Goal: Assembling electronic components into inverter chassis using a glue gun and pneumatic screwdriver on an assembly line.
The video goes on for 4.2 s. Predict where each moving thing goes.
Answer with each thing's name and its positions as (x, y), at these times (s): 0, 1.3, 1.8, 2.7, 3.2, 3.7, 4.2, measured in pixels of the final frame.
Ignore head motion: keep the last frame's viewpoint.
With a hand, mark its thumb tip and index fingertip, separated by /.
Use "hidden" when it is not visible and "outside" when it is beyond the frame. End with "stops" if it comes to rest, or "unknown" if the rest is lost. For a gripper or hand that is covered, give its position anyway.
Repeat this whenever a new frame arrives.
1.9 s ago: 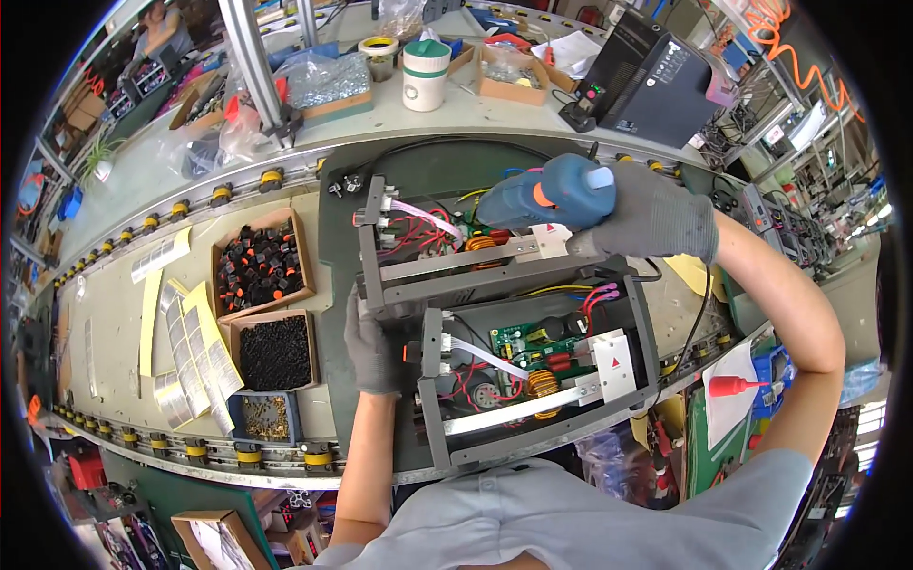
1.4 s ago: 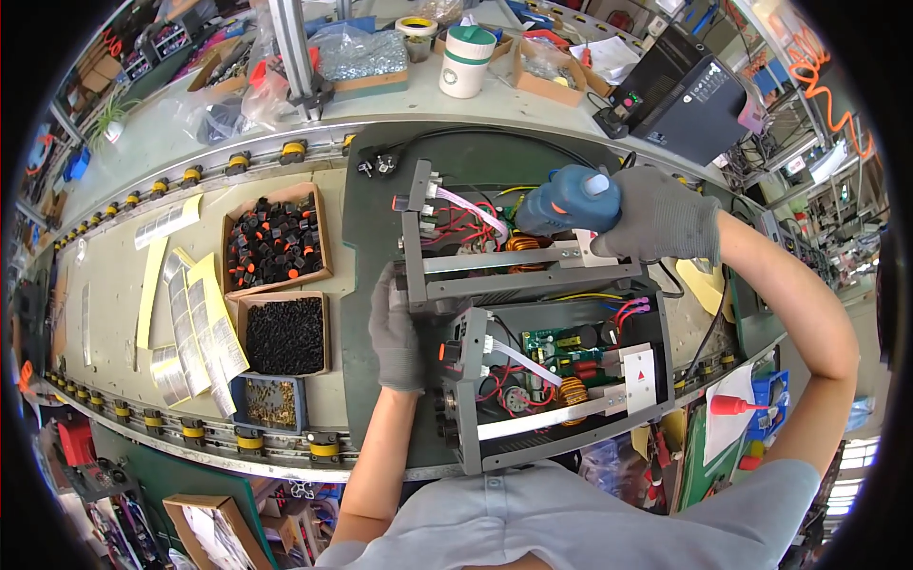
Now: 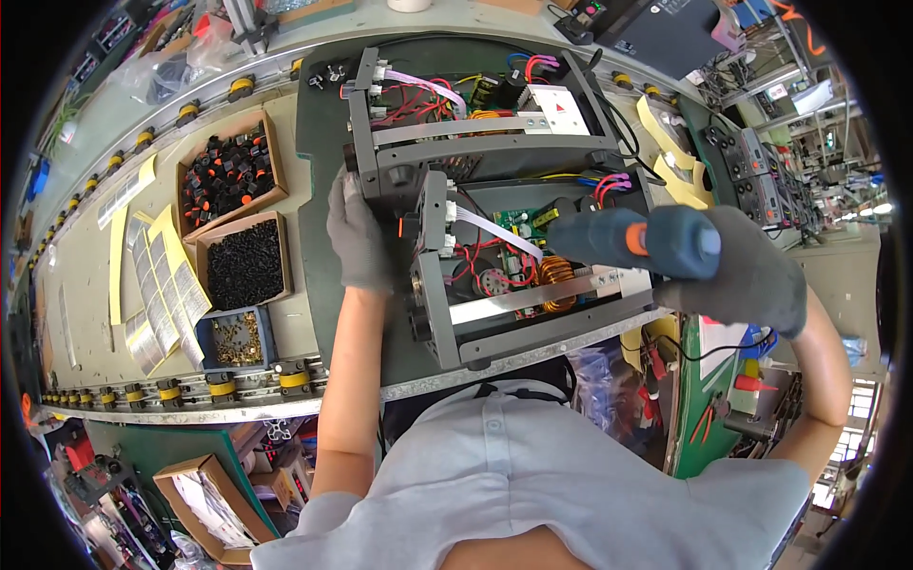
blue hot glue gun: (635, 239) (611, 201) (599, 216) (812, 311) (727, 352) (738, 341) hidden
left hand: (350, 180)/(361, 163) (347, 179)/(375, 164) (350, 185)/(371, 167) (342, 175)/(366, 161) (320, 189)/(339, 179) (347, 213)/(340, 190) (315, 198)/(342, 191)
right hand: (673, 301)/(669, 258) (670, 250)/(673, 229) (655, 262)/(662, 239) (795, 343)/(797, 316) (724, 337)/(725, 335) (755, 349)/(761, 350) (639, 115)/(621, 115)

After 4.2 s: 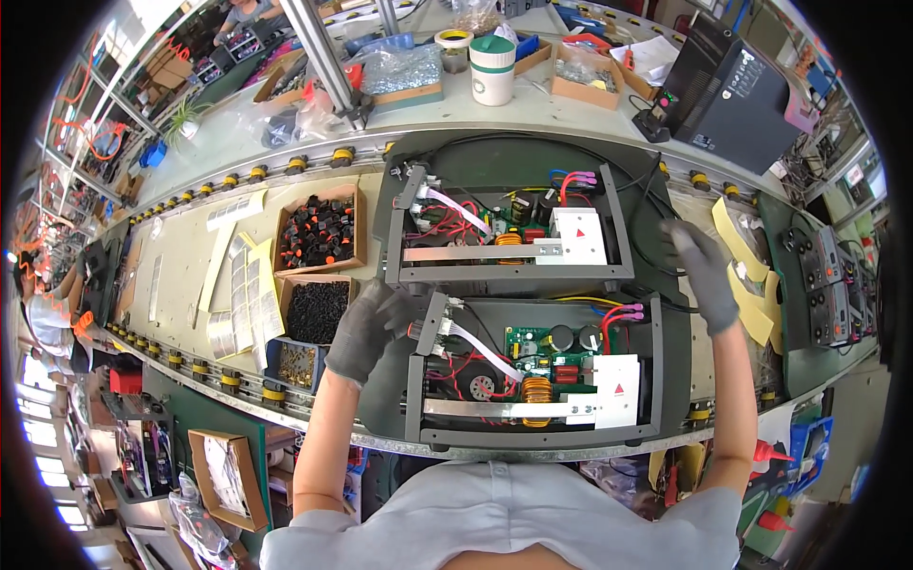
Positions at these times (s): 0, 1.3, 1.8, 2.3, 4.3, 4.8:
left hand: (373, 282)/(399, 279) (248, 365)/(246, 360) (313, 374)/(310, 369) (305, 360)/(307, 355) (337, 351)/(349, 342) (453, 370)/(473, 363)

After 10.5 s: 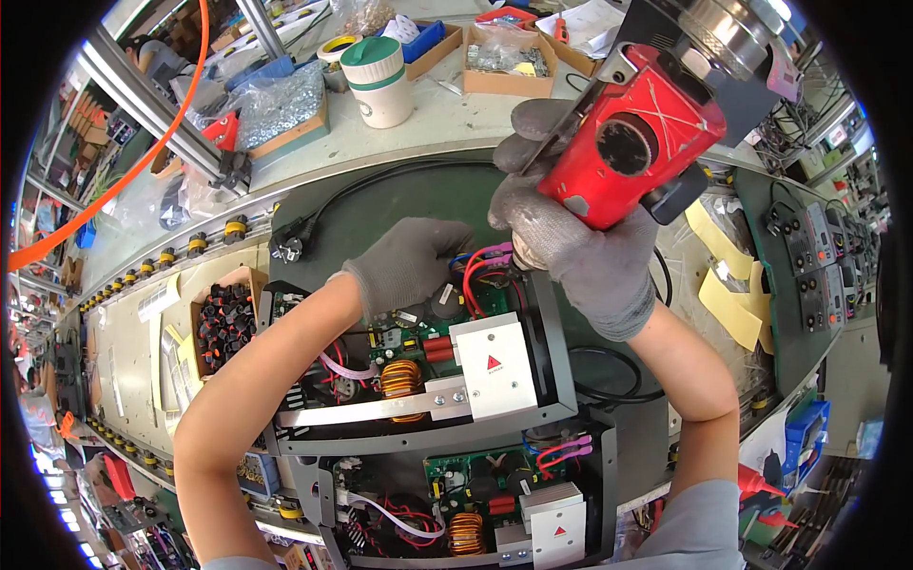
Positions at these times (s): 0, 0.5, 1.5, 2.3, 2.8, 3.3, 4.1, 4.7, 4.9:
red pneumatic screwdriver: (621, 150) (564, 141) (563, 157) hidden hidden outside hidden hidden hidden
left hand: (453, 266)/(459, 256) (458, 264)/(474, 249) (461, 272)/(468, 256) (408, 244)/(428, 233) (429, 342)/(445, 301) (373, 508)/(385, 495) outside outside outside
right hand: (504, 207)/(518, 114) (475, 212)/(487, 149) (459, 224)/(488, 158) (779, 233)/(829, 101) outside/(781, 541) unknown

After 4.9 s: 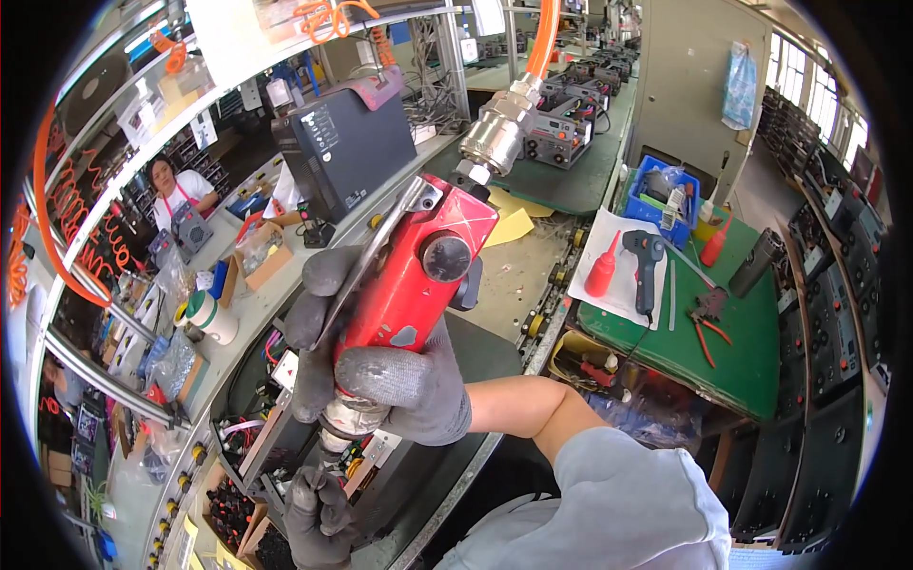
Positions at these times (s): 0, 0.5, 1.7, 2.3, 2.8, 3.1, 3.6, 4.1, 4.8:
red pneumatic screwdriver: (407, 285) (438, 331) (484, 259) (464, 258) (451, 267) (442, 280) (434, 284) (421, 294) (408, 295)
left hand: (291, 483)/(306, 479) (291, 478)/(303, 461) (289, 414)/(266, 382) (332, 404)/(329, 378) (334, 358)/(336, 357) (336, 373)/(342, 376) (351, 387)/(344, 386) (360, 387)/(358, 388) (357, 387)/(355, 385)
right hand: (346, 379)/(310, 265) (374, 425)/(341, 302) (484, 269)/(437, 209) (441, 250)/(430, 207) (420, 259)/(400, 223) (394, 288)/(380, 236) (364, 319)/(366, 271) (345, 340)/(341, 296) (331, 365)/(322, 321)

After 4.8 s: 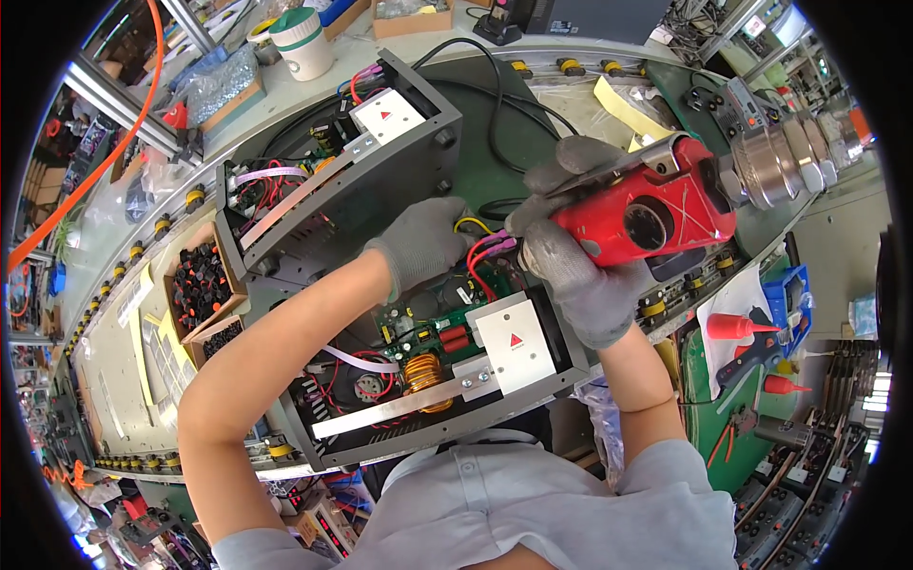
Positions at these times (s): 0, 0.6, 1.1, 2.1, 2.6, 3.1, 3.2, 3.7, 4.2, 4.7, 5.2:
red pneumatic screwdriver: (642, 214) (640, 205) (596, 162) (586, 155) outside hidden hidden hidden hidden hidden hidden
grey open inverter chassis: (428, 349) (428, 349) (428, 349) (428, 349) (427, 337) (398, 352) (398, 352) (398, 352) (398, 352) (398, 352) (377, 336)
left hand: (471, 239)/(463, 229) (475, 238)/(468, 226) (477, 245)/(480, 230) (461, 248)/(472, 242) (465, 265)/(480, 258) (212, 274)/(213, 249) (207, 294)/(210, 274) (242, 263)/(284, 264) (235, 200)/(277, 177) (283, 332)/(317, 325) (274, 363)/(268, 307)
right hand: (516, 233)/(554, 166) (521, 224)/(551, 167) (494, 205)/(520, 144) (494, 192)/(524, 125) unknown

